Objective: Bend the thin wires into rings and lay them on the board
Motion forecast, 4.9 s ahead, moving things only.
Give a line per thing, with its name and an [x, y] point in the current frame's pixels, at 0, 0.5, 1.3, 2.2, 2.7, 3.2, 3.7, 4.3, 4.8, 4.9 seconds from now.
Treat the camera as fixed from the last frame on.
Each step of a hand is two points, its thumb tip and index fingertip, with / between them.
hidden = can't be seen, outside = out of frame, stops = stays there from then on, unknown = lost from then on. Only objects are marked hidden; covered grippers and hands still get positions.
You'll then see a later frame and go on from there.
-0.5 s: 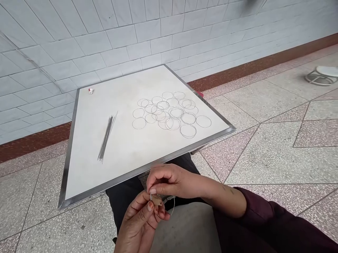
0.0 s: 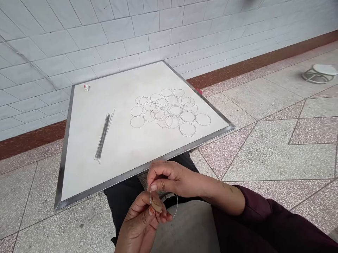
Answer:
thin wire ring: [164, 202] [158, 199] [152, 196] [144, 175] [138, 138] [138, 121] [141, 122] [140, 120] stops
left hand: [155, 206]/[157, 211] [149, 208]/[150, 209] [140, 205]/[141, 215] [138, 187]/[134, 185] [132, 141]/[129, 142] [134, 121]/[132, 120] [135, 124]/[134, 125] [134, 122]/[134, 124] stops
right hand: [149, 189]/[153, 192] [150, 183]/[149, 188] [154, 176]/[157, 184] [149, 212]/[138, 152] [139, 156]/[132, 127] [139, 134]/[133, 110] [143, 136]/[136, 115] [141, 135]/[135, 113] [141, 132]/[136, 114] [140, 131]/[137, 113]

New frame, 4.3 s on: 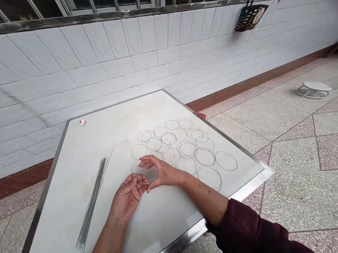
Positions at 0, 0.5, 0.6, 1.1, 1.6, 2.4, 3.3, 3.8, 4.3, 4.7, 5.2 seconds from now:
thin wire ring: [146, 171] [146, 171] [147, 170] [147, 170] [144, 171] [143, 169] [137, 165] [143, 171] stops
left hand: [139, 177]/[138, 179] [140, 176]/[139, 178] [140, 176]/[139, 176] [135, 174]/[138, 172] [137, 176]/[135, 176] [137, 176]/[138, 176] [132, 175]/[133, 173] [135, 174]/[136, 173] [139, 174]/[140, 172] [137, 175]/[136, 170] [137, 174]/[132, 168]
right hand: [149, 197]/[139, 160] [148, 192]/[141, 162] [148, 191]/[141, 160] [148, 192]/[140, 159] [147, 188]/[140, 156] [140, 187]/[138, 155] [138, 176]/[139, 171] [139, 175]/[137, 174] [141, 172]/[141, 174] [142, 172]/[143, 174] [141, 174]/[142, 176]

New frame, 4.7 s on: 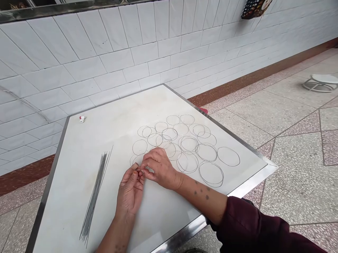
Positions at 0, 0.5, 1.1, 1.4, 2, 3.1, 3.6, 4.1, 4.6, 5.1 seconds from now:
left hand: [137, 170]/[136, 166] [137, 169]/[133, 163] [138, 169]/[132, 165] [138, 170]/[132, 165] [137, 168]/[134, 162] [137, 167]/[137, 165] [138, 168]/[136, 167] [133, 168]/[132, 171] [140, 169]/[137, 171] [138, 170]/[134, 173]
right hand: [142, 168]/[143, 169] [141, 170]/[142, 172] [142, 170]/[142, 170] [143, 171]/[142, 170] [141, 171]/[140, 170] [143, 167]/[140, 169] [144, 167]/[141, 172] [138, 175]/[139, 167] [140, 187]/[141, 145] [140, 186]/[142, 145]

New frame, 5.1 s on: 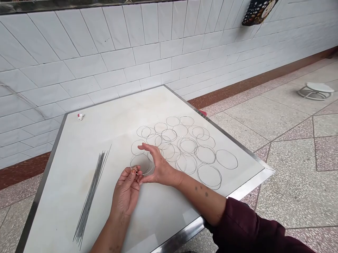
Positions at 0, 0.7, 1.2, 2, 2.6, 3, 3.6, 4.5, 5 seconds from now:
left hand: [137, 170]/[133, 173] [138, 171]/[135, 173] [138, 171]/[135, 173] [140, 172]/[138, 175] [141, 172]/[138, 175] [139, 171]/[136, 175] [134, 170]/[134, 171] [137, 172]/[136, 173] [127, 166]/[135, 165]
right hand: [138, 187]/[142, 145] [141, 189]/[137, 153] [143, 187]/[139, 155] [144, 184]/[139, 156] [144, 184]/[140, 151] [142, 184]/[140, 152] [143, 188]/[137, 159] [143, 189]/[137, 162] [143, 189]/[137, 157]

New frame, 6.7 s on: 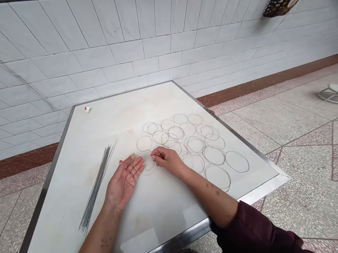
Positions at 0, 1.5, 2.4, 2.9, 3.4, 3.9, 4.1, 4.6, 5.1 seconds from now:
thin wire ring: [145, 161] [155, 117] stops
straight thin wire: hidden hidden hidden hidden hidden [110, 174] [111, 177] [107, 178] [140, 195]
left hand: [124, 159]/[134, 155] [124, 161]/[130, 158] [96, 198]/[89, 185] [105, 183]/[105, 171] [107, 177]/[106, 168] [105, 180]/[105, 167] [107, 184]/[105, 171] [100, 193]/[98, 173] [139, 205]/[133, 172]
right hand: [153, 158]/[152, 158] [159, 112]/[160, 113] [145, 211]/[138, 212] [144, 213]/[139, 214] [144, 213]/[138, 214] [144, 212]/[138, 213] [144, 212]/[138, 213] [143, 212]/[138, 214] [144, 204]/[145, 196]

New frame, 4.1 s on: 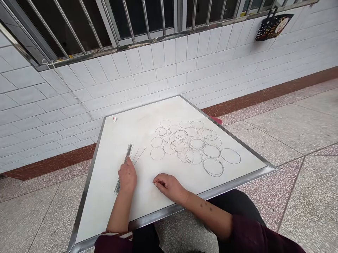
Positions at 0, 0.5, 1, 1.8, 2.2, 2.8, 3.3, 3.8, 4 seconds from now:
straight thin wire: [135, 162] [133, 162] [155, 169] [169, 143] [159, 149] stops
left hand: [132, 166]/[131, 158] [129, 170]/[127, 159] [154, 174]/[150, 156] [159, 144]/[158, 140] [164, 147]/[165, 144] [160, 146]/[160, 145] [161, 147]/[162, 146] [156, 146]/[158, 144] [157, 146]/[158, 144]
right hand: [157, 184]/[153, 185] [156, 185]/[153, 185] [158, 171]/[158, 170] [177, 138]/[176, 142] [169, 145]/[169, 148] [168, 144]/[168, 148] [176, 142]/[172, 142] [177, 141]/[172, 140] [178, 141]/[173, 137]

